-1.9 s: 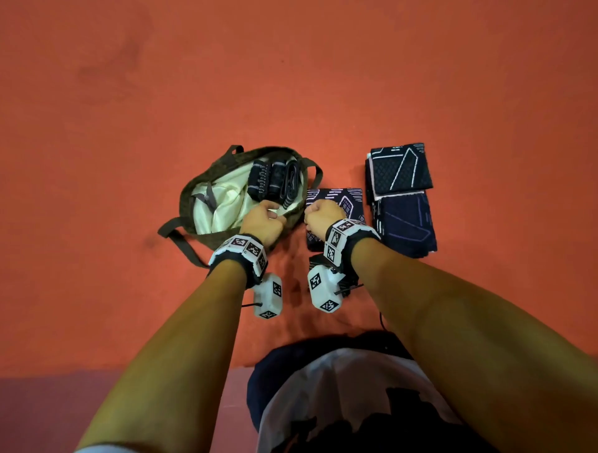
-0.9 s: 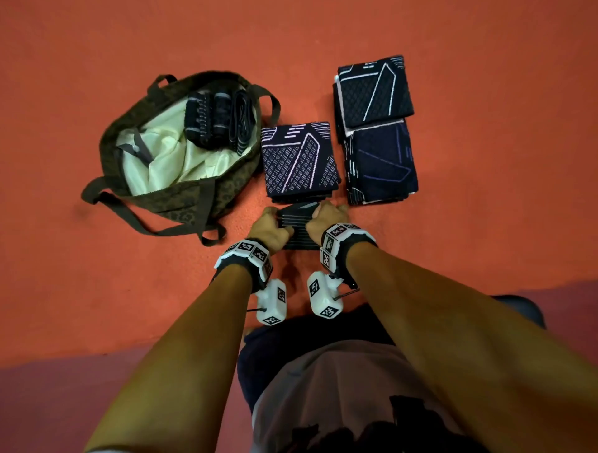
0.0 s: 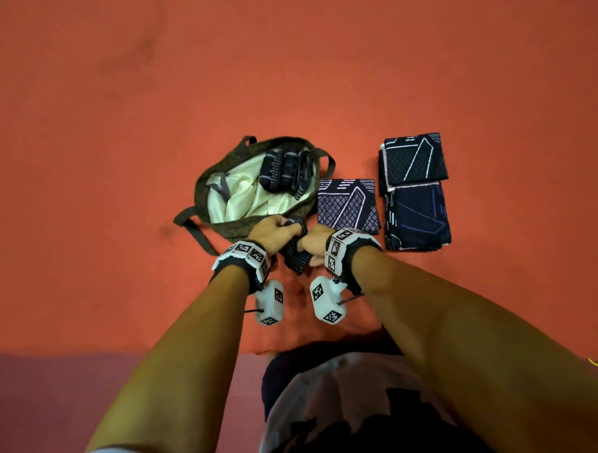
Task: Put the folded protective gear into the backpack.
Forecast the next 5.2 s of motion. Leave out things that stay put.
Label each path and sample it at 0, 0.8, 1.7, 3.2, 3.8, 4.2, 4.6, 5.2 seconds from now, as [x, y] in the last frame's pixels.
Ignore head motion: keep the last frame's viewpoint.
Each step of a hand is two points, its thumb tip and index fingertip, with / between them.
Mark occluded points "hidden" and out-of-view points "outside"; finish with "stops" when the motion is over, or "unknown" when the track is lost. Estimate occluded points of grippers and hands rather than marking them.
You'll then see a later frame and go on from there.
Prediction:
folded black wrap with grey stripes: [296, 246] [254, 183] [272, 202] [282, 209] [291, 210] [293, 217] [294, 213] hidden
left hand: [303, 227]/[292, 230] [261, 179]/[250, 177] [270, 197]/[262, 197] [281, 207]/[274, 202] [294, 211]/[290, 213] [286, 209]/[292, 213] [283, 213]/[286, 209] [326, 204]/[325, 204]
right hand: [293, 248]/[299, 246] [273, 196]/[269, 192] [294, 216]/[294, 208] [291, 220]/[291, 227] [297, 210]/[301, 220] unknown

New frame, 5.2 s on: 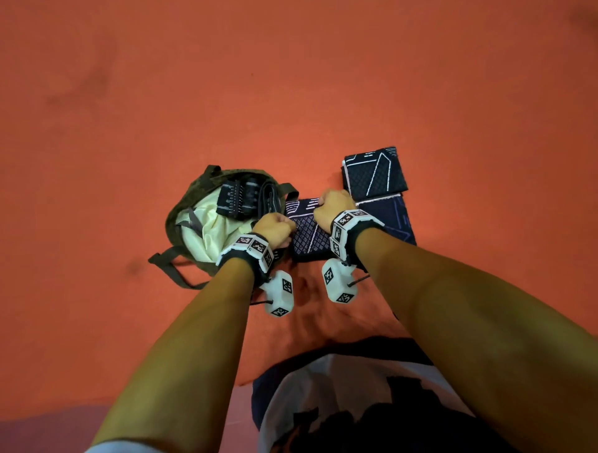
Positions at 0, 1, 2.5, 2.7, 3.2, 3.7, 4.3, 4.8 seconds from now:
stack of folded purple-patterned sleeves: [310, 229] [312, 225] [318, 224] [319, 218] [322, 208] [300, 197] [250, 183] [221, 192]
left hand: [294, 226]/[293, 226] [309, 229]/[296, 225] [317, 223]/[309, 225] [321, 219]/[311, 223] [323, 189]/[323, 202] [279, 187]/[293, 198] [228, 171]/[245, 182] [197, 182]/[217, 197]
right hand: [324, 211]/[325, 207] [320, 230]/[345, 210] [327, 226]/[349, 217] [331, 218]/[350, 215] [339, 207]/[351, 210] [315, 192]/[318, 201] [265, 180]/[274, 188] [233, 192]/[252, 194]

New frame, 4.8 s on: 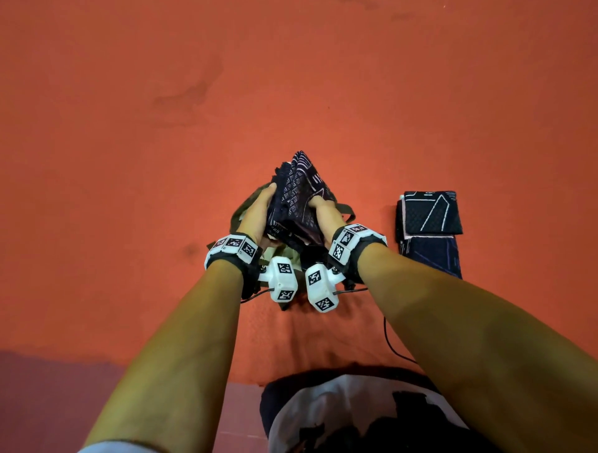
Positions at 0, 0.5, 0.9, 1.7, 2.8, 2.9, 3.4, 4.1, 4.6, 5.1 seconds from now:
stack of folded purple-patterned sleeves: [298, 198] [300, 193] [303, 192] [297, 208] [272, 230] [271, 231] [275, 248] [275, 251] [295, 246] [296, 249]
left hand: [280, 185]/[291, 202] [277, 177]/[298, 191] [283, 185]/[296, 198] [271, 212]/[275, 221] [255, 218]/[254, 221] [255, 218]/[254, 222] [259, 215]/[264, 231] [261, 224]/[265, 239] [284, 236]/[287, 230] [281, 238]/[288, 248]
right hand: [304, 200]/[314, 207] [308, 191]/[308, 202] [310, 196]/[319, 197] [302, 209]/[306, 215] [272, 229]/[286, 232] [272, 234]/[286, 235] [294, 252]/[295, 253] [300, 239]/[298, 243] [292, 225]/[298, 236] [296, 235]/[305, 248]

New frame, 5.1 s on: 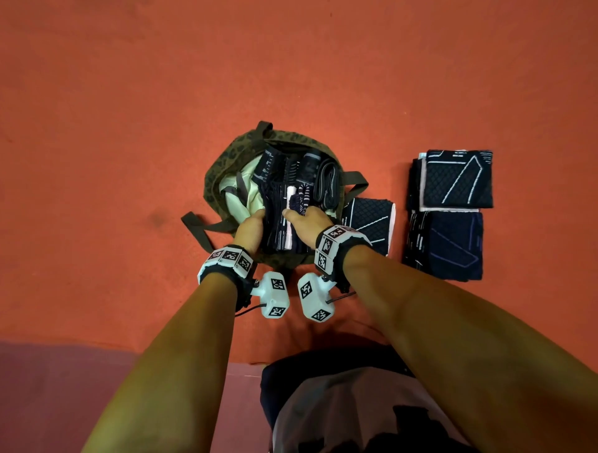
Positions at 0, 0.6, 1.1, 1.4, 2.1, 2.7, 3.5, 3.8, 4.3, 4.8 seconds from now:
stack of folded purple-patterned sleeves: [287, 217] [289, 213] [290, 221] [309, 229] [282, 234] stops
stack of folded black and pink sleeves: [369, 223] [369, 223] [369, 223] [369, 223] [369, 228] [363, 227] [384, 210] [371, 196] [310, 186] [285, 188]
left hand: [269, 211]/[278, 221] [272, 206]/[285, 212] [283, 212]/[285, 212] [306, 208]/[308, 201] [360, 238]/[353, 223] [348, 236]/[339, 212] [380, 228]/[364, 187] [353, 217]/[343, 172] [284, 209]/[274, 165] [258, 210]/[255, 177]
right hand: [287, 207]/[299, 225] [285, 204]/[295, 217] [299, 219]/[306, 230] [325, 219]/[330, 222] [381, 237]/[388, 231] [376, 239]/[391, 230] [391, 223]/[411, 197] [378, 210]/[395, 184] [319, 204]/[336, 180] [280, 206]/[297, 191]

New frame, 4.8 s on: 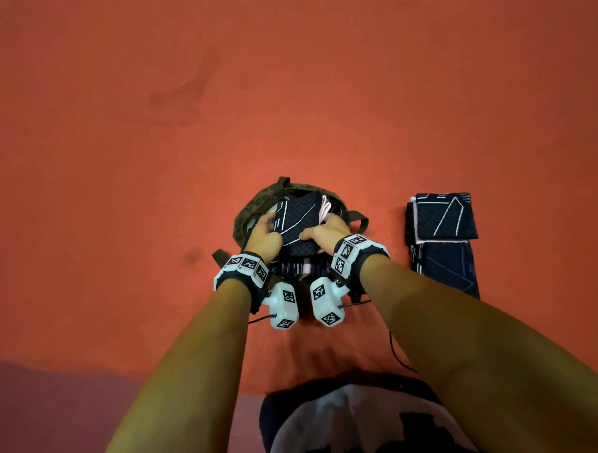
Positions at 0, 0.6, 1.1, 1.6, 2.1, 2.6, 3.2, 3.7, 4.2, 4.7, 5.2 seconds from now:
stack of folded black and pink sleeves: [301, 222] [296, 228] [295, 227] [295, 209] [277, 214] [285, 230] [279, 240] [268, 238] [285, 238] stops
left hand: [279, 240]/[277, 215] [262, 249]/[258, 234] [267, 245]/[257, 235] [261, 215]/[276, 229] [262, 218]/[271, 235] [268, 250]/[279, 239] [274, 251]/[281, 249] [263, 237]/[276, 238] [262, 238]/[262, 237] [271, 236]/[267, 248] [271, 237]/[268, 247]
right hand: [298, 235]/[310, 225] [298, 237]/[310, 230] [302, 233]/[312, 228] [298, 213]/[305, 210] [281, 221]/[291, 217] [273, 245]/[278, 238] [285, 242]/[289, 246] [273, 236]/[281, 241] [309, 223]/[308, 232] [340, 244]/[340, 240] [339, 245]/[337, 252]

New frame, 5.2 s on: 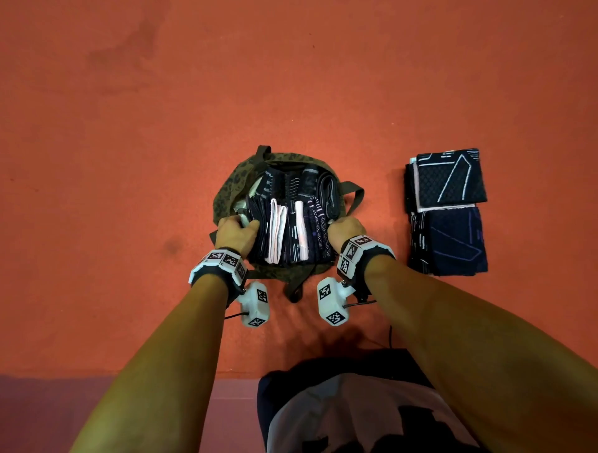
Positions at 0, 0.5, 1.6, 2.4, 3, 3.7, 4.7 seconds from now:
olive patterned bag with cream lining: [278, 215] [280, 216] [336, 196] [337, 205] [329, 183] [340, 229] [333, 212]
left hand: [256, 221]/[254, 232] [256, 223]/[250, 220] [286, 186]/[298, 187] [304, 179]/[299, 184] [250, 161]/[251, 155] [304, 193]/[306, 190] [435, 177]/[410, 168]
right hand: [332, 222]/[330, 230] [331, 230]/[331, 229] [416, 139]/[419, 156] [404, 162]/[397, 166] [428, 156]/[432, 152] [415, 204]/[424, 217] [455, 185]/[470, 172]

